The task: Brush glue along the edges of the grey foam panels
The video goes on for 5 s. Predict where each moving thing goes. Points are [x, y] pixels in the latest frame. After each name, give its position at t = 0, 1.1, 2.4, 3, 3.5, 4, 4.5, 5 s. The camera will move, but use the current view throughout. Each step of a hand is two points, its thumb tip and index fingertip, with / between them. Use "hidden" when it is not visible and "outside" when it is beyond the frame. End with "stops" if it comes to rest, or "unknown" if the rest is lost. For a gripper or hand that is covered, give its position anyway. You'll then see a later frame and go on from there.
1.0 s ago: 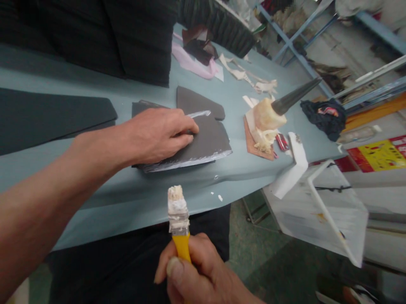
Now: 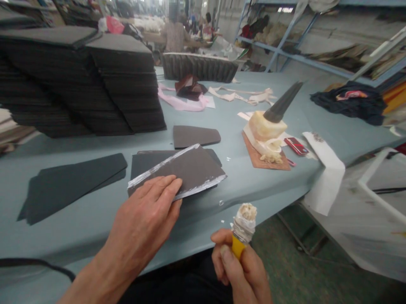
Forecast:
yellow-handled glue brush: [239, 245] [247, 197] [290, 205] [203, 166] [237, 136] [282, 155] [342, 197] outside
grey foam panel with glued edges: [181, 172] [181, 171] [181, 171] [171, 167] [175, 139] [245, 69] [303, 73] [272, 188]
left hand: [176, 197]/[182, 182] [170, 198]/[181, 176] [171, 194]/[177, 173] [169, 192]/[179, 172] unknown
right hand: [222, 243]/[213, 239] [242, 199]/[225, 192] [232, 202]/[261, 231] [194, 172]/[190, 182] [212, 151]/[206, 158] [237, 138]/[272, 140] [260, 167]/[274, 158] [359, 181]/[369, 172]

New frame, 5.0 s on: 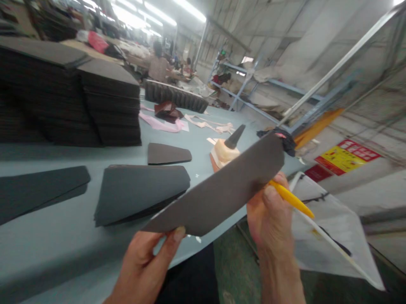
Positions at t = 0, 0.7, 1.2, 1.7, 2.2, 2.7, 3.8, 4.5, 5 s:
yellow-handled glue brush: [282, 192] [271, 189] [258, 199] [243, 198] [237, 200] [228, 192] [214, 186] [224, 195] [221, 199]
grey foam panel with glued edges: [222, 193] [229, 247] [210, 241] [200, 229] [201, 226] [201, 209] [199, 203] [204, 214] [203, 218]
left hand: [187, 227]/[189, 235] [138, 251]/[143, 232] [128, 211]/[124, 176] [121, 214]/[133, 180] [119, 215]/[132, 180] [145, 203]/[150, 166] [156, 209]/[161, 164] [159, 199]/[160, 163] [164, 196]/[160, 165]
right hand: [259, 185]/[266, 181] [256, 207]/[275, 203] [244, 207]/[256, 204] [229, 202]/[238, 201] [226, 202]/[234, 203] [214, 196]/[223, 195] [202, 198]/[207, 190] [211, 204]/[217, 200] [208, 207]/[214, 203]

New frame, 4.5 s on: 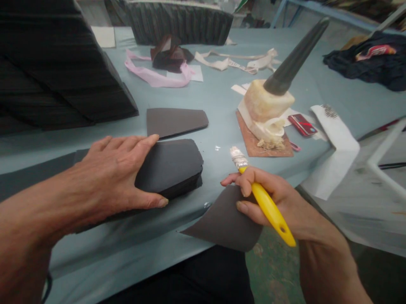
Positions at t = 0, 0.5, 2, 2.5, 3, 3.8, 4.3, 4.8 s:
yellow-handled glue brush: [258, 191] [252, 195] [254, 210] [264, 212] [230, 227] [210, 238] [219, 208] [226, 187]
grey foam panel with glued edges: [222, 222] [220, 228] [222, 237] [227, 244] [198, 272] outside [140, 244] [115, 197]
left hand: [158, 191]/[154, 139] [163, 189]/[155, 143] [133, 220]/[145, 143] [25, 182]/[17, 139] [96, 232]/[66, 189] [46, 270]/[41, 252] outside [9, 248]/[17, 252]
right hand: [233, 205]/[244, 198] [229, 209]/[240, 200] [223, 226]/[243, 218] [228, 240]/[265, 216] [194, 247]/[238, 230] [173, 259]/[220, 237] unknown

